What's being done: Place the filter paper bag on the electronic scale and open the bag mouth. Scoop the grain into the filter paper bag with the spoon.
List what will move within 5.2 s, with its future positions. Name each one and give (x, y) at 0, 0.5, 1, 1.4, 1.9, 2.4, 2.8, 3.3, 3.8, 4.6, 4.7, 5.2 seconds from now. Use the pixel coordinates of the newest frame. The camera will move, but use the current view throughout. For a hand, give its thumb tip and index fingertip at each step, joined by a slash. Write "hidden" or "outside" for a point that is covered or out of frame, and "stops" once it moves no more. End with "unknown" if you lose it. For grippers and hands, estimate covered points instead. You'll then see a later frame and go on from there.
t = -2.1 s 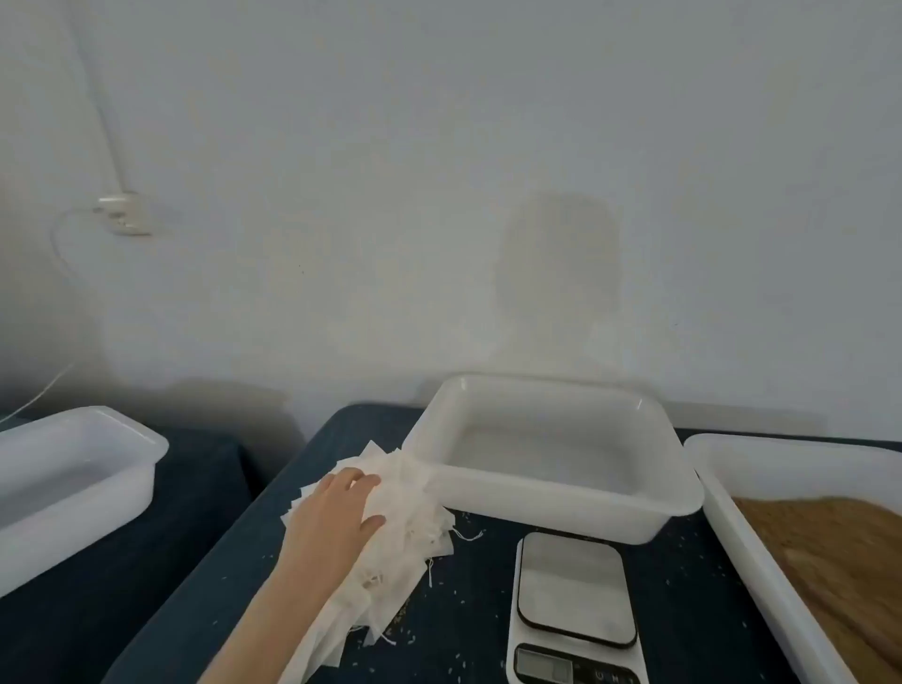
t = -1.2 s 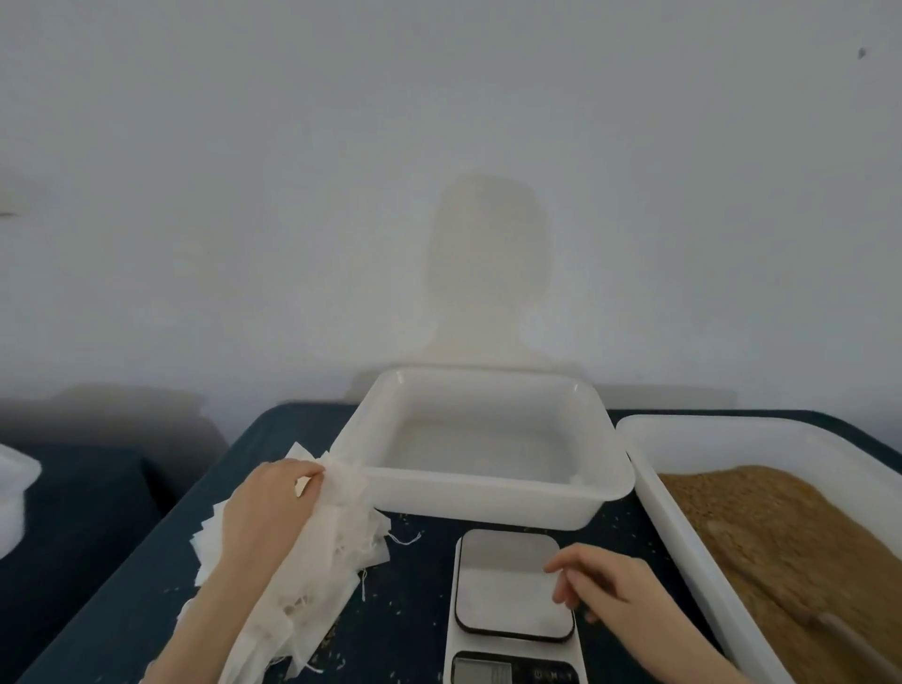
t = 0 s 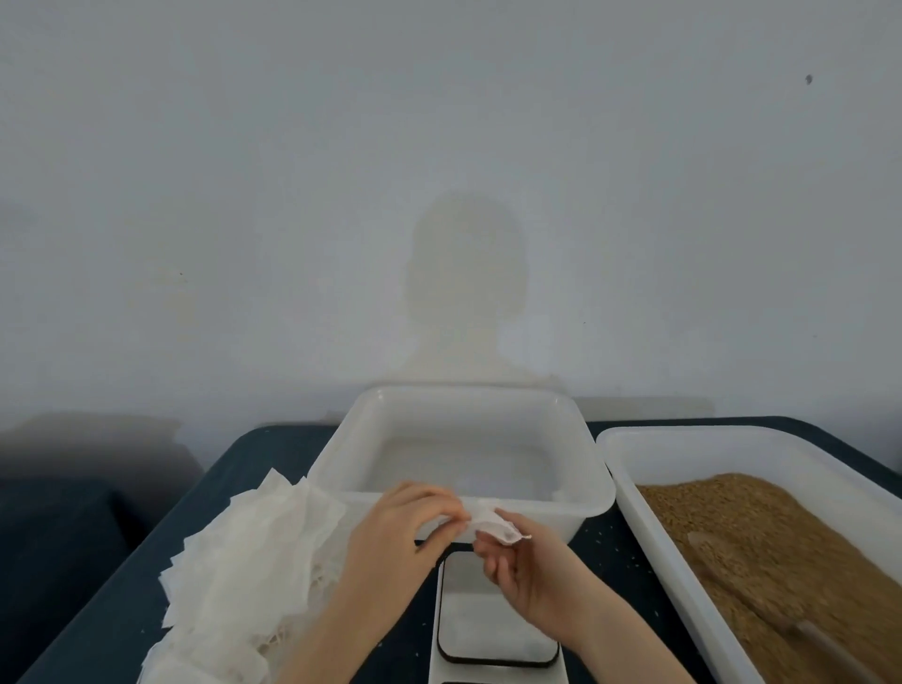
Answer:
white filter paper bag: (489, 523) (487, 534) (496, 556) (502, 531) (499, 524) (508, 530) (621, 522) (643, 528) (622, 540) (611, 540) stops
clear plastic scoop: (778, 612) (778, 612) (778, 612) (778, 612) (778, 612) (778, 612) (786, 611) (797, 613) (825, 586) (859, 577) (852, 578) (811, 549)
left hand: (463, 525)/(470, 522) (495, 520)/(475, 544) (518, 582)/(497, 480) (529, 561)/(525, 508) (540, 550)/(518, 510) (532, 551)/(518, 513) (638, 548)/(630, 497) (666, 557)/(655, 512) (640, 569)/(632, 524) (628, 569)/(619, 527) (625, 570)/(618, 527) (627, 564)/(618, 520)
right hand: (485, 512)/(466, 537) (482, 566)/(483, 532) (504, 541)/(501, 539) (532, 545)/(493, 551) (504, 525)/(511, 542) (526, 534)/(507, 526) (775, 583)/(791, 590) (813, 637)/(807, 616) (876, 595)/(861, 597) (881, 574)/(889, 578) (873, 576)/(890, 580) (833, 591)/(839, 570)

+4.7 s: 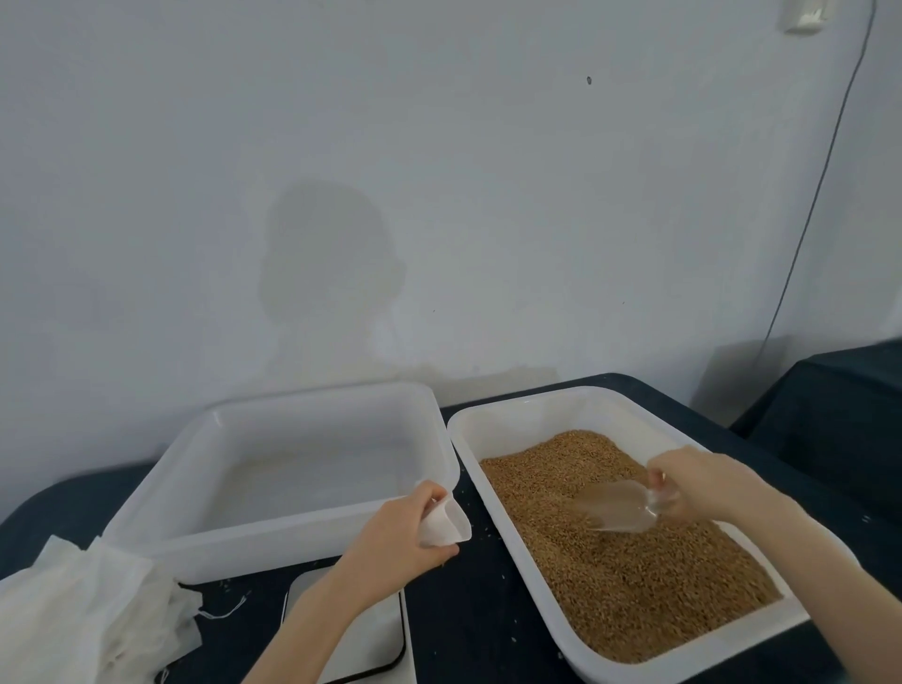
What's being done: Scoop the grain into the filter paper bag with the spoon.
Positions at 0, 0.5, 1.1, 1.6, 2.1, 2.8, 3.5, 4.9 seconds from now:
white filter paper bag: (444, 525) (440, 521) (421, 515) (418, 524) (434, 524) (419, 513) (446, 518) (445, 520)
clear plastic scoop: (637, 505) (611, 488) (531, 495) (507, 507) (487, 467) (497, 464) (615, 514) (542, 499)
left hand: (459, 549)/(450, 509) (460, 543)/(450, 502) (445, 531)/(435, 497) (445, 552)/(427, 508) (472, 546)/(448, 509) (453, 517)/(424, 500) (485, 535)/(457, 500) (485, 535)/(463, 498)
right hand: (653, 499)/(663, 499) (629, 518)/(632, 499) (560, 519)/(559, 496) (538, 529)/(526, 504) (516, 428)/(504, 438) (518, 467)/(499, 439) (642, 501)/(644, 519) (573, 510)/(542, 483)

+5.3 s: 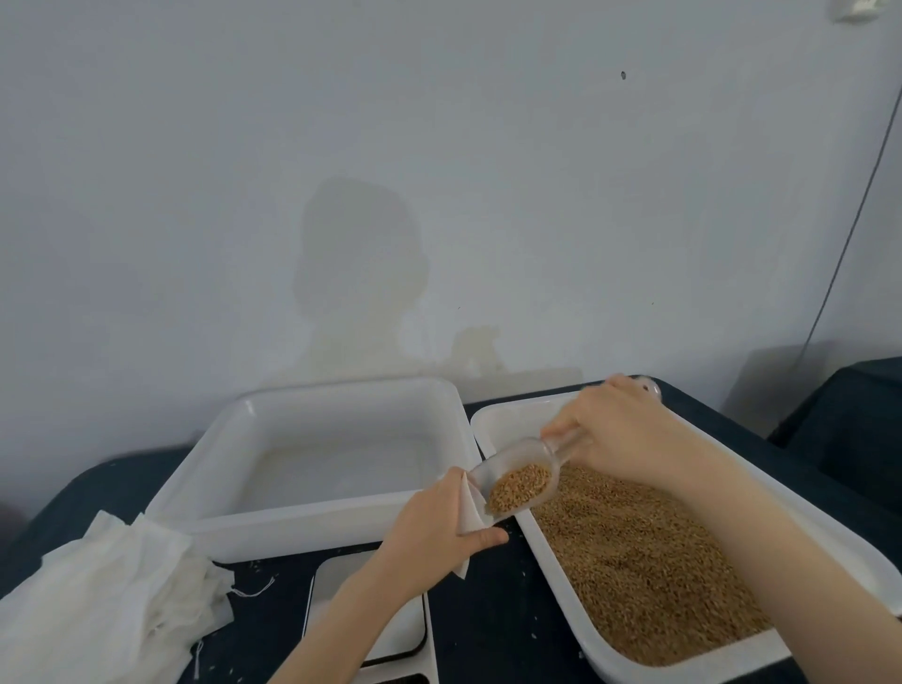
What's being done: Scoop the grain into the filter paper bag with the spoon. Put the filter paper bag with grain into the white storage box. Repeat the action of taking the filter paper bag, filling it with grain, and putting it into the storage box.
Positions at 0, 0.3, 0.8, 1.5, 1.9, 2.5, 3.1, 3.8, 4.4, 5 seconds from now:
white filter paper bag: (471, 513) (458, 508) (454, 502) (389, 525) (351, 591) (337, 606) (336, 604) (344, 444) hidden hidden
clear plastic scoop: (538, 464) (512, 439) (482, 427) (601, 475) (610, 531) (585, 540) stops
left hand: (511, 534)/(480, 495) (499, 517)/(469, 487) (489, 501)/(460, 485) (403, 497)/(409, 504) (370, 587)/(366, 554) (312, 618)/(311, 564) (291, 628)/(316, 573) (333, 433)/(338, 435) (329, 485)/(331, 496) (163, 595)/(144, 571)
right hand: (558, 434)/(526, 432) (557, 402)/(510, 409) (511, 372)/(480, 388) (612, 503)/(606, 473) (616, 535)/(627, 516) (397, 586)/(385, 574) (388, 605)/(372, 580) (358, 442)/(364, 458) (354, 484)/(367, 501) (244, 567)/(233, 580)

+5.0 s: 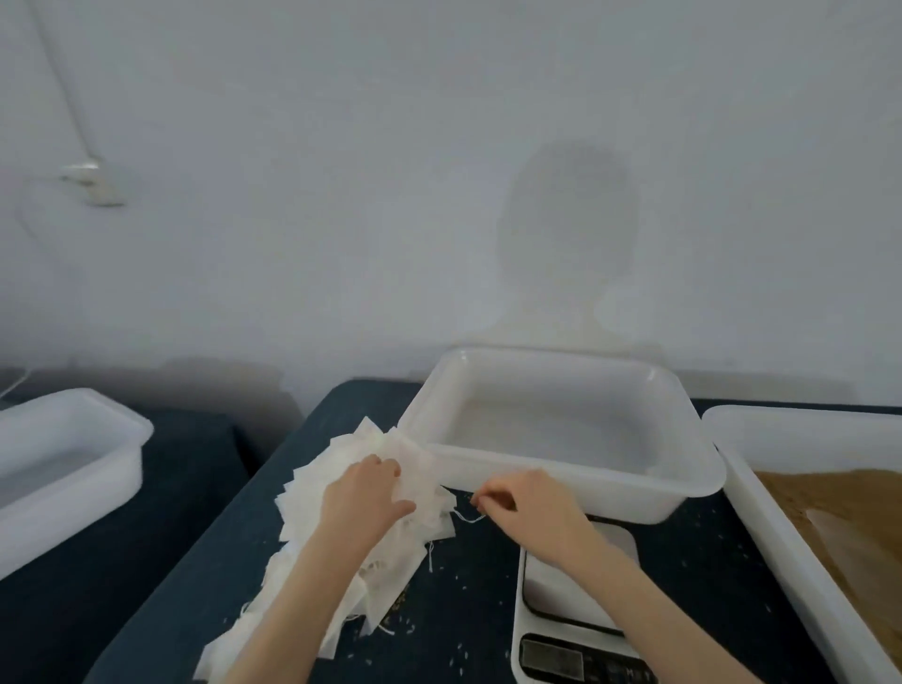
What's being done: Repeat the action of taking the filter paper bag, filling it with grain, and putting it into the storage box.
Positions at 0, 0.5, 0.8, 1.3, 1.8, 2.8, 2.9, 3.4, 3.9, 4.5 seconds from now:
white filter paper bag: hidden hidden (385, 461) (541, 513) (585, 542) (639, 517) (637, 519) (642, 530) (645, 511) (701, 509)
clear plastic scoop: (867, 571) (867, 571) (867, 571) (867, 571) (867, 571) (867, 571) (867, 571) (867, 571) (867, 571) outside
left hand: (413, 496)/(398, 472) (360, 467)/(375, 449) (379, 443)/(388, 432) (562, 465)/(561, 475) (601, 489)/(600, 484) (689, 563)/(656, 462) (680, 579)/(661, 478) (670, 563)/(652, 522) (666, 535)/(649, 515) (704, 523)/(692, 508)
right hand: (482, 496)/(470, 503) (456, 555)/(443, 563) (449, 524)/(431, 528) (546, 476)/(536, 500) (589, 497)/(585, 517) (667, 516)/(645, 531) (663, 519)/(641, 527) (647, 543)/(658, 555) (663, 521)/(653, 524) outside

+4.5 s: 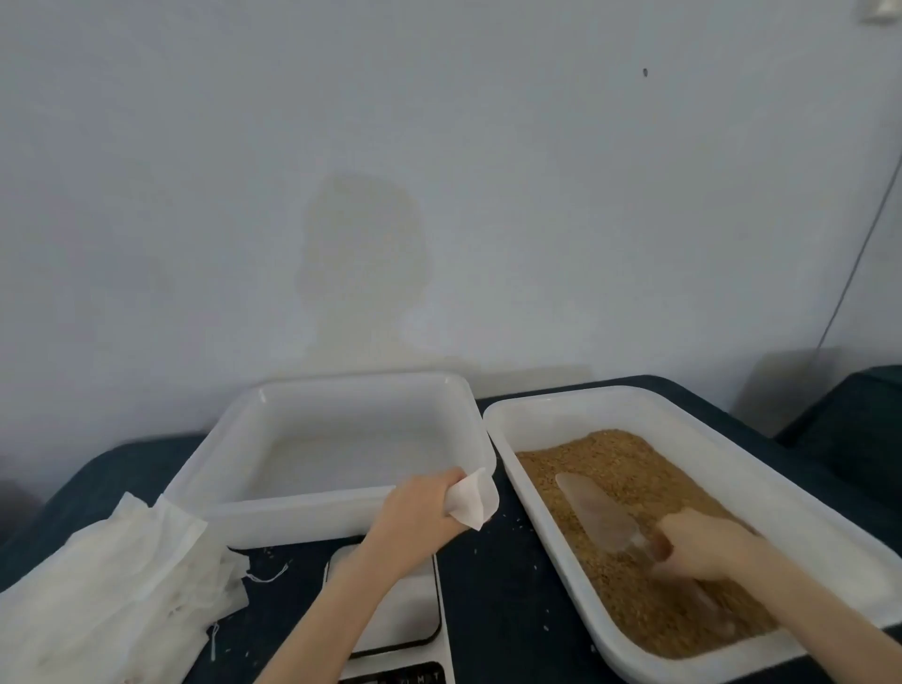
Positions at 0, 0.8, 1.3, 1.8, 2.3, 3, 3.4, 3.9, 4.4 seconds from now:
white filter paper bag: (472, 499) (506, 501) (498, 499) (507, 485) (521, 496) (543, 491) (549, 485) (534, 482) (533, 492)
clear plastic scoop: (630, 534) (641, 503) (651, 476) (630, 473) (611, 497) (609, 438) (607, 421) (634, 447) (692, 512)
left hand: (476, 511)/(466, 501) (508, 513)/(508, 497) (495, 511)/(495, 499) (530, 504)/(508, 481) (546, 523)/(530, 480) (591, 514)/(556, 481) (596, 502)/(558, 487) (579, 494)/(539, 478) (552, 511)/(536, 470)
right hand: (645, 574)/(660, 565) (664, 511)/(677, 509) (695, 511)/(691, 496) (682, 505)/(678, 490) (654, 520)/(644, 500) (644, 414)/(607, 401) (642, 393)/(604, 387) (680, 431)/(646, 407) (727, 500)/(710, 503)

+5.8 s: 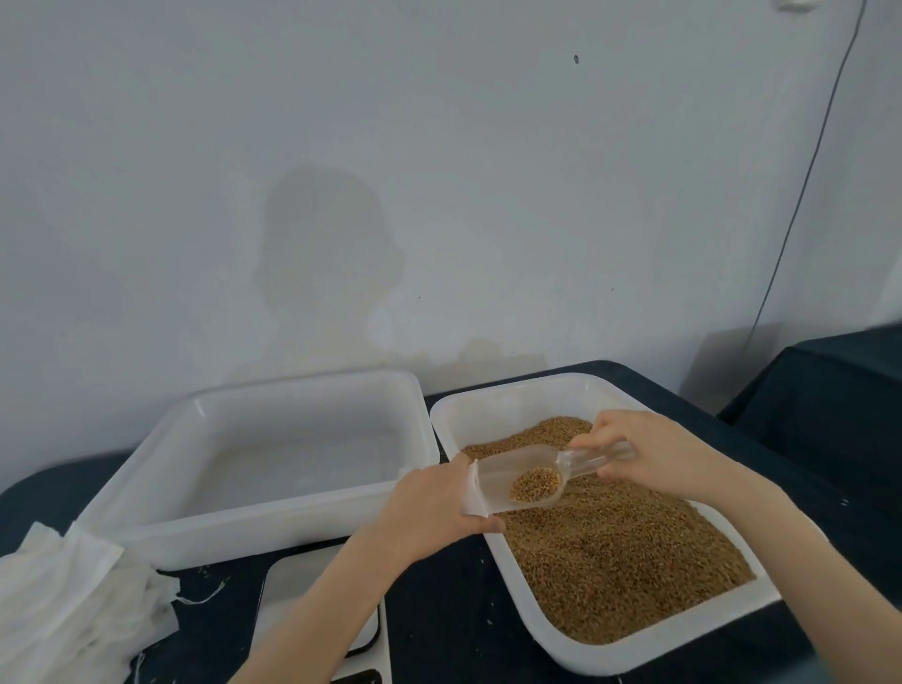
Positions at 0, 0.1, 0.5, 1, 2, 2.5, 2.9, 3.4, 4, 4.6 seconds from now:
white filter paper bag: (475, 495) (476, 497) (457, 480) (445, 469) (353, 509) (311, 579) (300, 585) (293, 586) (298, 538) (318, 493)
clear plastic scoop: (550, 470) (543, 466) (500, 409) (474, 403) (578, 507) (568, 514) stops
left hand: (509, 521)/(478, 467) (511, 525)/(474, 479) (500, 487)/(478, 503) (488, 470)/(453, 452) (371, 464)/(382, 491) (273, 570)/(288, 558) (218, 581)/(239, 566) (264, 555)/(265, 537) (295, 479)/(299, 480) (306, 488)/(304, 484)
right hand: (587, 469)/(554, 450) (576, 457)/(543, 438) (544, 365)/(499, 365) (526, 359)/(483, 356) (584, 520)/(599, 526) (455, 474)/(459, 497) (341, 560)/(335, 566) (304, 589)/(302, 571) (314, 514)/(318, 516) (336, 485)/(333, 489)

